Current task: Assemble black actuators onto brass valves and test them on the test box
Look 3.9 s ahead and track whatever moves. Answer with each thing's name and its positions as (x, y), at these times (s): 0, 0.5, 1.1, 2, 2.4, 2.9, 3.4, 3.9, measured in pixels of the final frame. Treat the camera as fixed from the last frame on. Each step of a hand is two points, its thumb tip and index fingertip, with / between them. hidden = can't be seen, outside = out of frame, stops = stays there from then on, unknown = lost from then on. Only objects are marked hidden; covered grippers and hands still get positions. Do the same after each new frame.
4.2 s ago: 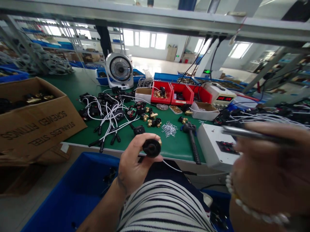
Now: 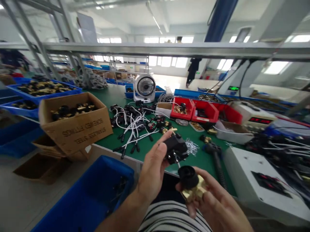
brass valve with black collar: (192, 185) (198, 187) (208, 180) (173, 165) (176, 167) (197, 182) (200, 188) (196, 188)
black actuator with white cable: (175, 148) (191, 158) (196, 156) (167, 159) (170, 160) (190, 164) (192, 166) (187, 167)
small silver pin: hidden hidden hidden hidden (198, 145) (202, 164) (198, 172) hidden
left hand: (163, 143)/(171, 133) (185, 167)/(190, 142) (203, 185)/(189, 147) (173, 166)/(164, 153) (174, 169)/(167, 153) (193, 184)/(185, 153) (198, 191)/(189, 155) (193, 190)/(187, 156)
right hand: (205, 190)/(189, 172) (207, 188)/(193, 173) (229, 174)/(207, 158) (191, 153)/(194, 151) (197, 147)/(197, 147) (206, 161)/(204, 159) (204, 171)/(202, 170) (198, 169)/(196, 171)

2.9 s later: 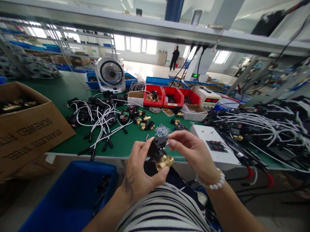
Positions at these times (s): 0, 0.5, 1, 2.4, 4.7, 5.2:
brass valve with black collar: (164, 162) (166, 167) (164, 167) (159, 151) hidden hidden
small silver pin: (167, 144) (163, 154) hidden hidden hidden hidden
left hand: (162, 164)/(153, 138) (165, 169)/(155, 139) (162, 169)/(155, 141) (159, 154)/(153, 138) unknown
right hand: (169, 141)/(169, 140) (168, 151)/(166, 151) (163, 150)/(162, 153) (207, 145)/(196, 156) unknown

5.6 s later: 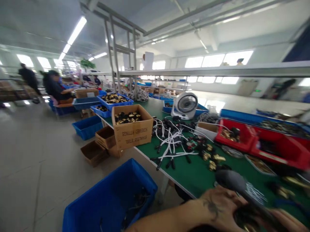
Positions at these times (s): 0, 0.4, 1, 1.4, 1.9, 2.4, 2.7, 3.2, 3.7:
brass valve with black collar: hidden (248, 227) (248, 226) (247, 227) (247, 227) (244, 225) (247, 225) (241, 226) (236, 226)
black actuator with white cable: (249, 216) (238, 211) (238, 209) (234, 212) (239, 209) (232, 208) (238, 208) (231, 211) (225, 213)
black rubber mallet: hidden outside outside outside outside outside (291, 228) (230, 196) (228, 198)
left hand: outside/(247, 202) outside/(237, 208) (247, 230)/(237, 210) (246, 229)/(235, 209) (249, 230)/(234, 209) (248, 229)/(234, 212) (249, 228)/(233, 210) unknown

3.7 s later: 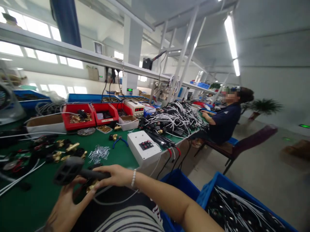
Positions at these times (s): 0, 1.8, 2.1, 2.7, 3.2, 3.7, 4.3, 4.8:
brass valve with black collar: (92, 186) (96, 182) (103, 187) (103, 190) (102, 193) (103, 185) (92, 181) (89, 179)
black actuator with white cable: (81, 189) (91, 172) (95, 173) (94, 173) (95, 175) (98, 176) (85, 173) (83, 172)
black rubber mallet: (81, 173) (104, 156) (119, 152) (109, 154) (108, 155) (103, 159) (140, 144) (132, 147)
left hand: (95, 185)/(86, 182) (98, 186)/(84, 179) (104, 190)/(83, 181) (109, 194)/(87, 183) unknown
right hand: (93, 190)/(90, 172) (101, 178)/(101, 164) (112, 165)/(108, 158) (102, 174)/(103, 154) (92, 190)/(101, 167) (102, 170)/(105, 170) (134, 156)/(141, 135) (128, 162)/(130, 156)

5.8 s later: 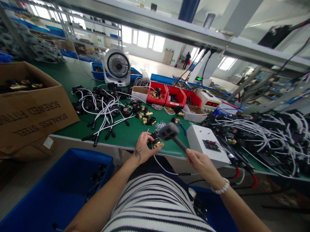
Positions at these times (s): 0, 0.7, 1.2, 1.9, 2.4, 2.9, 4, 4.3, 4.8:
black rubber mallet: (176, 139) (172, 140) (179, 132) (170, 138) (177, 140) (177, 143) (174, 139) (171, 143) (184, 131)
right hand: (189, 148)/(192, 162) (184, 148)/(190, 160) (186, 145)/(188, 159) (175, 154)/(181, 164) (185, 156)/(185, 167) (187, 154)/(193, 166) (184, 150)/(191, 161) (182, 150)/(190, 161) (186, 145)/(184, 147)

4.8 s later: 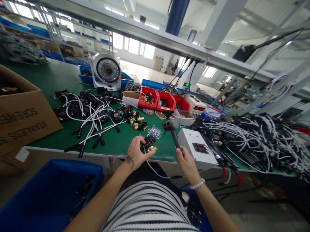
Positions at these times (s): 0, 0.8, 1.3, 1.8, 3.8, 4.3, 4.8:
brass valve with black collar: (152, 149) (178, 172) (180, 171) (175, 173) hidden (146, 145) (143, 150)
black actuator with white cable: (149, 142) (176, 150) (175, 146) (172, 147) (148, 132) (145, 125) (142, 132)
left hand: (153, 151)/(145, 144) (174, 167)/(172, 158) (165, 151)/(164, 137) (163, 140)/(173, 145) (128, 134)/(157, 129) (130, 127)/(144, 121) (128, 127)/(144, 128)
right hand: (176, 149)/(175, 152) (180, 159)/(179, 136) (183, 156)/(175, 137) (188, 132)/(189, 131) unknown

